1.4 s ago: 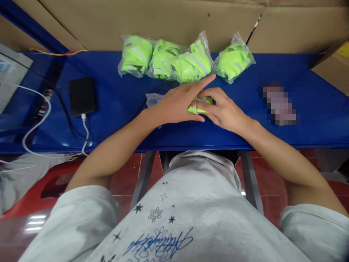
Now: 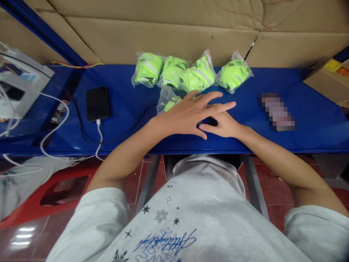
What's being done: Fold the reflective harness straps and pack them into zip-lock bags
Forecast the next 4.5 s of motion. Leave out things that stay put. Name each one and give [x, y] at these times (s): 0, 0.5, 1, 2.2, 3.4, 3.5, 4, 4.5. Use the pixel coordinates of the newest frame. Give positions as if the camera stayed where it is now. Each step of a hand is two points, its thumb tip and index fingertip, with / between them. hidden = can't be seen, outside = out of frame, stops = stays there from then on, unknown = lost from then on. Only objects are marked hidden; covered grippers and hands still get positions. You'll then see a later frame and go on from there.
zip-lock bag with neon harness: [176, 105] [183, 112] [183, 111] [193, 119] [204, 100] [205, 103] [199, 103] [197, 99]
black cable: [123, 134] hidden hidden [116, 98] stops
left hand: [206, 132]/[230, 103] [159, 101]/[169, 95] unknown
right hand: [199, 127]/[194, 116] [202, 115]/[195, 115] [203, 117]/[196, 118] [203, 105]/[200, 108] [215, 83]/[222, 91] [214, 84]/[225, 90] [221, 83]/[223, 90] [218, 87]/[223, 92]

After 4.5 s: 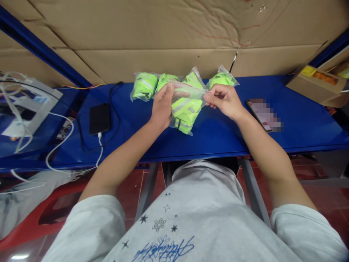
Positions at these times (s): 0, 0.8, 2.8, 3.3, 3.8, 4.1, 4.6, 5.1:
zip-lock bag with neon harness: [187, 109] [188, 112] [186, 126] [191, 104] [139, 94] [114, 90] stops
zip-lock bag with neon harness: [145, 86] [145, 86] [145, 86] [145, 86] [145, 86] [145, 85] [154, 57] [177, 80]
left hand: [172, 80]/[181, 89] [181, 84]/[186, 90] [187, 94]/[188, 106] [190, 115]/[186, 87] unknown
right hand: [202, 98]/[209, 101] [200, 99]/[209, 102] [194, 108]/[202, 114] [208, 85]/[205, 97] [193, 101]/[195, 109] [193, 103]/[194, 110] [196, 98]/[195, 105] [206, 82]/[201, 96]

